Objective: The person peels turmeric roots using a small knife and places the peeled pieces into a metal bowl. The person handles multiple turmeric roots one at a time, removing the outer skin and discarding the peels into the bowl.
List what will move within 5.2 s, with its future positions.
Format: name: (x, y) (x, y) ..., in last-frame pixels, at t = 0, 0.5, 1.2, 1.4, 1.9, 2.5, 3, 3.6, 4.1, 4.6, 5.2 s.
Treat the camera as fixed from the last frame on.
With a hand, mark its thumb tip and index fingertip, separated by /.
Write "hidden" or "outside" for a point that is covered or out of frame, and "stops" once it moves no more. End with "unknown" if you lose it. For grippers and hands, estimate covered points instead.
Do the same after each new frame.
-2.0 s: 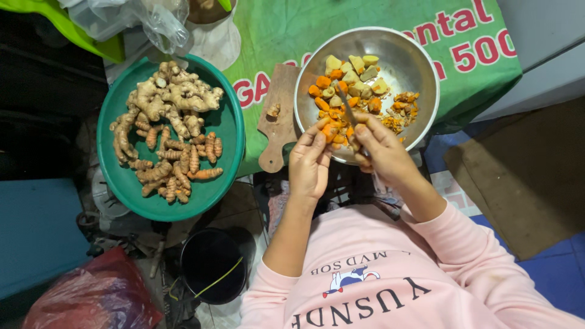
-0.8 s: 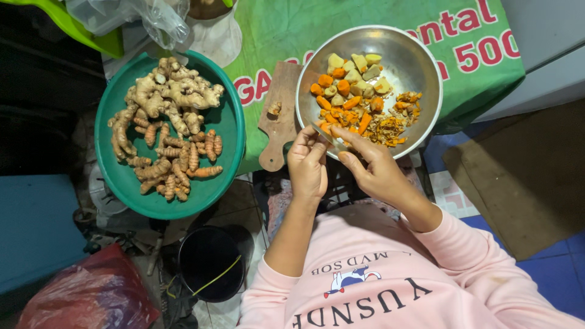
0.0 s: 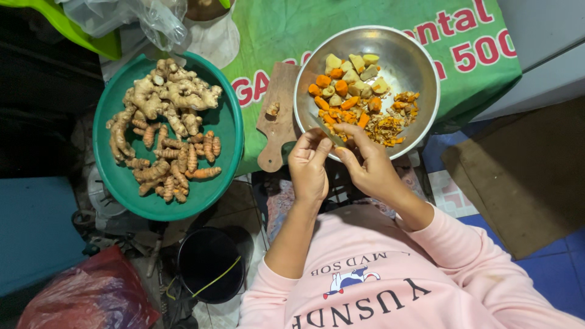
small kitchen knife: (346, 148) (364, 131) (369, 136) (368, 135) (398, 113) (414, 118) (409, 114) (434, 103) (431, 82) (366, 95) (312, 131)
round metal bowl: (367, 93) (367, 93) (367, 93) (367, 93) (367, 93) (365, 93) (371, 94) (362, 96) (355, 88) (304, 106) (303, 105)
peeled orange turmeric chunk: (327, 138) (326, 133) (334, 138) (338, 138) (310, 128) (327, 110) (327, 110) (327, 110) (327, 110) (327, 110) hidden
small brown turmeric piece: (272, 109) (272, 109) (272, 109) (272, 109) (272, 109) (272, 109) (279, 105) (285, 111) (292, 86) hidden hidden
left hand: (327, 139)/(323, 130) (322, 139)/(321, 125) (338, 150)/(324, 128) (341, 150)/(331, 131) (318, 135)/(307, 117) (318, 135)/(318, 115) (286, 116)/(278, 96) (291, 113)/(289, 102) (302, 87)/(299, 75) (259, 125)/(253, 116) (290, 124)/(284, 106)
right hand: (340, 151)/(338, 127) (368, 126)/(363, 113) (372, 125)/(367, 131) (373, 126)/(364, 140) (399, 109)/(391, 111) (398, 120)/(406, 114) (405, 124)/(399, 106) (405, 111)/(428, 80) (415, 99)/(421, 68) (358, 102)/(358, 73) (313, 143)/(302, 117)

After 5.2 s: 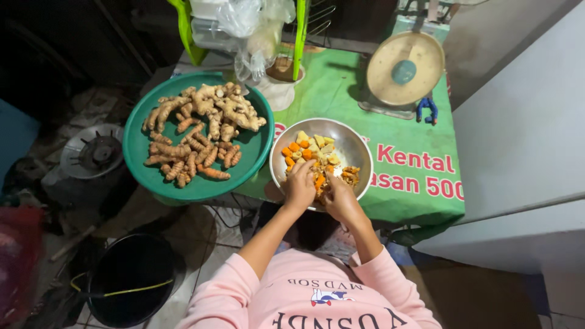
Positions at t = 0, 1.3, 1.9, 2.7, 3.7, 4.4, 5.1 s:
small kitchen knife: (329, 183) (338, 186) (348, 172) (324, 188) (328, 186) stops
small brown turmeric piece: hidden (311, 169) (315, 174) (310, 173) (316, 171) (318, 172) (322, 180)
left hand: (311, 173)/(314, 159) (312, 173)/(309, 157) (310, 173)/(310, 161) (309, 177)/(310, 160) (313, 180)/(313, 164) (313, 180)/(315, 166) (317, 184)/(321, 171)
right hand: (326, 192)/(326, 171) (330, 189)/(330, 166) (349, 167)/(344, 150) (323, 194)/(323, 172) (325, 194)/(323, 171) (327, 195)/(325, 171) (331, 191)/(328, 173)

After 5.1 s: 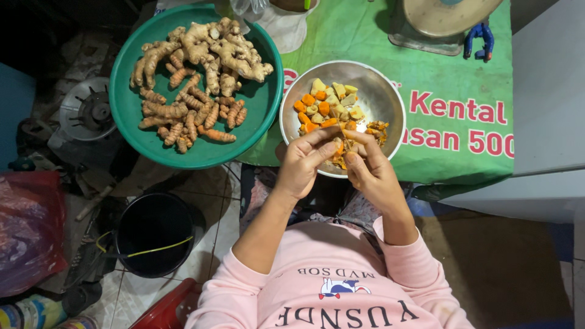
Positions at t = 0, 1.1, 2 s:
small brown turmeric piece: (338, 143) (326, 132) (328, 131)
left hand: (332, 146)/(339, 128) (319, 138)/(319, 119) (322, 138)/(321, 120)
right hand: (349, 156)/(346, 132) (342, 161)/(342, 134) (340, 165)/(340, 134)

